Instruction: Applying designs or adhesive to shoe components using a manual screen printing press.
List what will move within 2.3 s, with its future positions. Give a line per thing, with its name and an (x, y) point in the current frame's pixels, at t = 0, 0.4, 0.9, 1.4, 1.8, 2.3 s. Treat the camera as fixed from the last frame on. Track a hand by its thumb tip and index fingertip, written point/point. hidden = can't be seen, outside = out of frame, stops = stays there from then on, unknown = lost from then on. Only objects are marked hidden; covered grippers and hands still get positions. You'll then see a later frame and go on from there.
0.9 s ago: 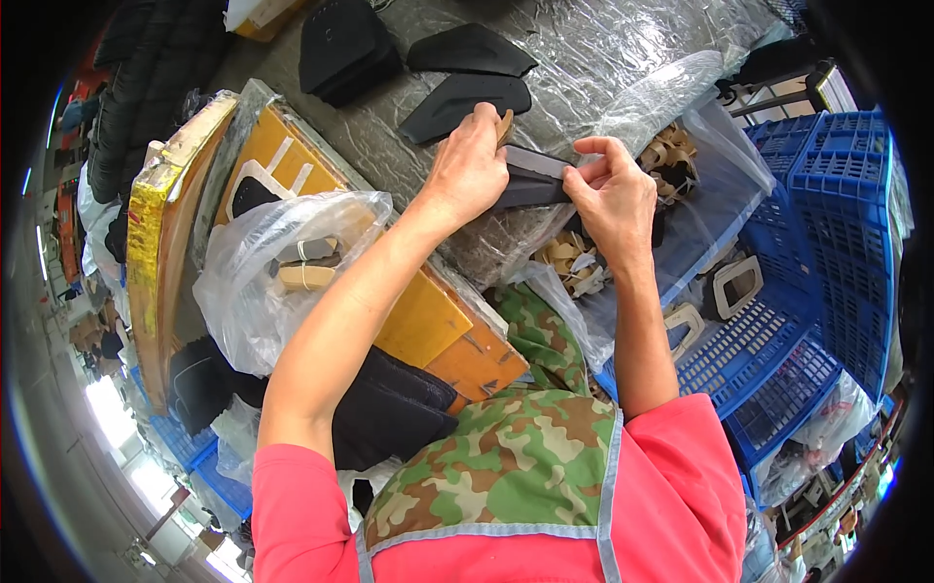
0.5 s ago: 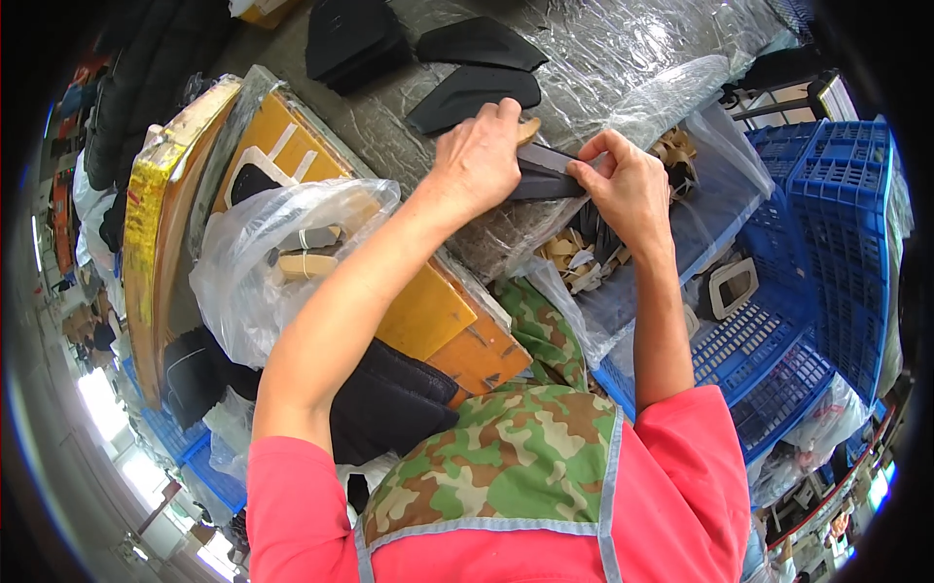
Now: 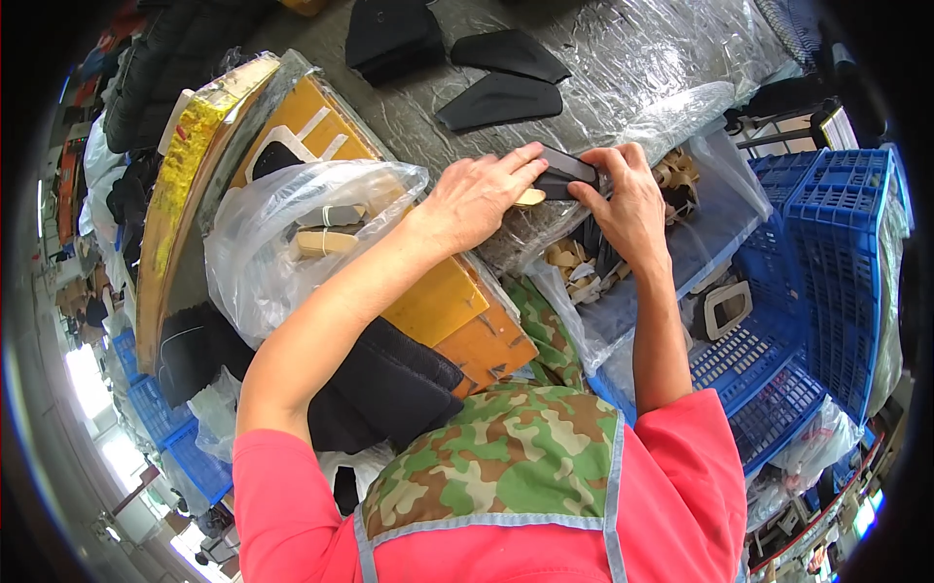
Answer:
black fabric shoe panel: (558, 178) (630, 95) (640, 85) stops
bunch of grey strips with tan backing: (530, 197) (445, 149) (501, 142) (511, 152) (507, 129) (532, 157)
left hand: (508, 189)/(539, 164) (464, 161)/(491, 127) (513, 158)/(534, 135) (521, 165)/(515, 159) (510, 154)/(520, 150) (537, 199)/(541, 172)
right hand: (582, 186)/(594, 159) (674, 98)/(672, 89) (539, 132)/(539, 124) (554, 170)/(564, 166) (560, 166)/(589, 166) (531, 207)/(563, 196)

